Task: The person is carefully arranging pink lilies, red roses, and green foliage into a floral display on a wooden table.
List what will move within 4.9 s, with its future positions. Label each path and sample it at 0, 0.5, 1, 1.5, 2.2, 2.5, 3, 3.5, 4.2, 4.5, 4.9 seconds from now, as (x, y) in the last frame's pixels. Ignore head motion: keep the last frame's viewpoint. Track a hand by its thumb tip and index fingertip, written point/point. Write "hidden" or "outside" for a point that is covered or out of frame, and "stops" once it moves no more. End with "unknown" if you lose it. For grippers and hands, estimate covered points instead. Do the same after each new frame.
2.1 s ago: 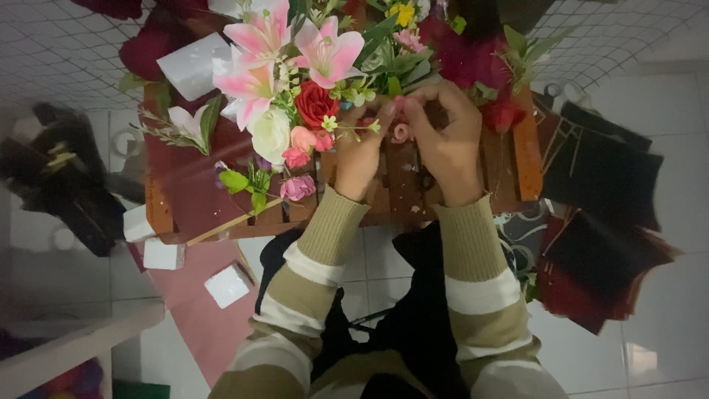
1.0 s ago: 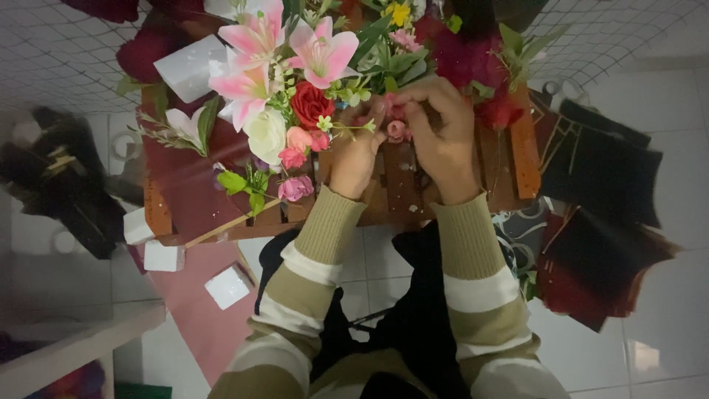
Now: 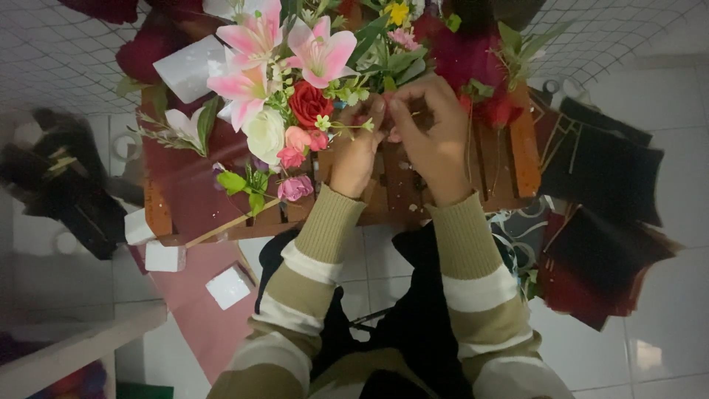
left hand: (378, 106)/(380, 98) (382, 102)/(379, 100) (396, 106)/(395, 102) (386, 102)/(384, 104) (391, 106)/(391, 100) (388, 109)/(391, 104) (390, 111)/(392, 105) (394, 114)/(396, 97) (399, 113)/(402, 104) (402, 118)/(400, 102) (408, 133)/(398, 108)
right hand: (395, 98)/(393, 104) (397, 102)/(392, 97) (398, 112)/(389, 94) (396, 113)/(388, 92) (398, 111)/(394, 87) (396, 111)/(393, 95) (407, 113)/(394, 94) (403, 102)/(398, 82) (406, 109)/(402, 83) (400, 116)/(396, 90) (390, 124)/(397, 93)

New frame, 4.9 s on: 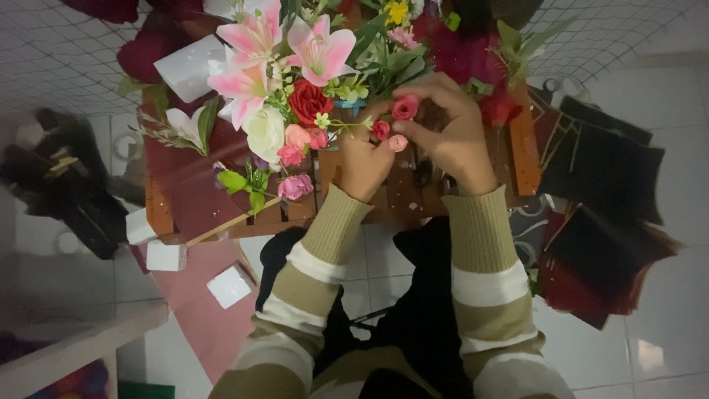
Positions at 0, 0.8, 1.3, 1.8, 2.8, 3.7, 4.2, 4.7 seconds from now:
sprig of small pink rosebuds: (395, 125) (395, 128) (396, 128) (398, 134) (401, 135) (402, 135) (404, 137) (408, 134)
left hand: (407, 132)/(398, 107) (397, 128)/(400, 105) (386, 128)/(400, 105) (404, 120)/(403, 110) (410, 120)/(411, 110) (407, 124)/(410, 111) (406, 124)/(411, 111) (399, 126)/(406, 112)
right hand: (389, 122)/(396, 92) (388, 112)/(399, 97) (391, 116)/(395, 99) (420, 111)/(405, 87) (405, 129)/(401, 92) (419, 123)/(412, 93) (405, 128)/(405, 105) (401, 125)/(407, 94)

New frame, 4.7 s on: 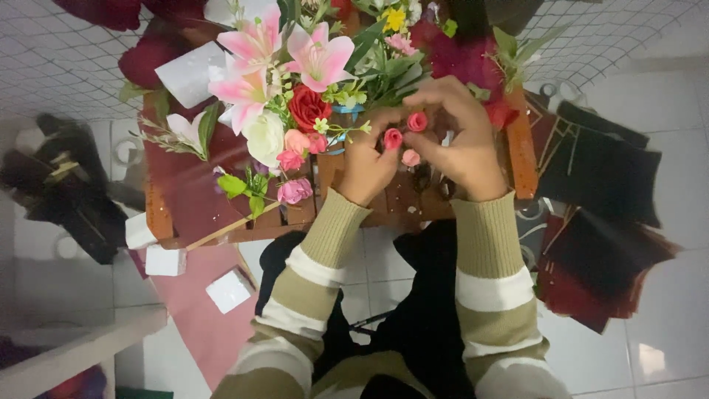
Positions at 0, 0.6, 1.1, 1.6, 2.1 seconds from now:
sprig of small pink rosebuds: (407, 137) (407, 139) (404, 132) (401, 124) (389, 112)
left hand: (398, 130)/(405, 116) (399, 132)/(408, 115) (394, 129)/(402, 118) (388, 134)/(393, 123) (382, 127)/(388, 104)
right hand: (400, 128)/(405, 98) (397, 124)/(398, 111) (398, 122)/(400, 95) (421, 131)/(426, 120) (398, 135)/(398, 124)

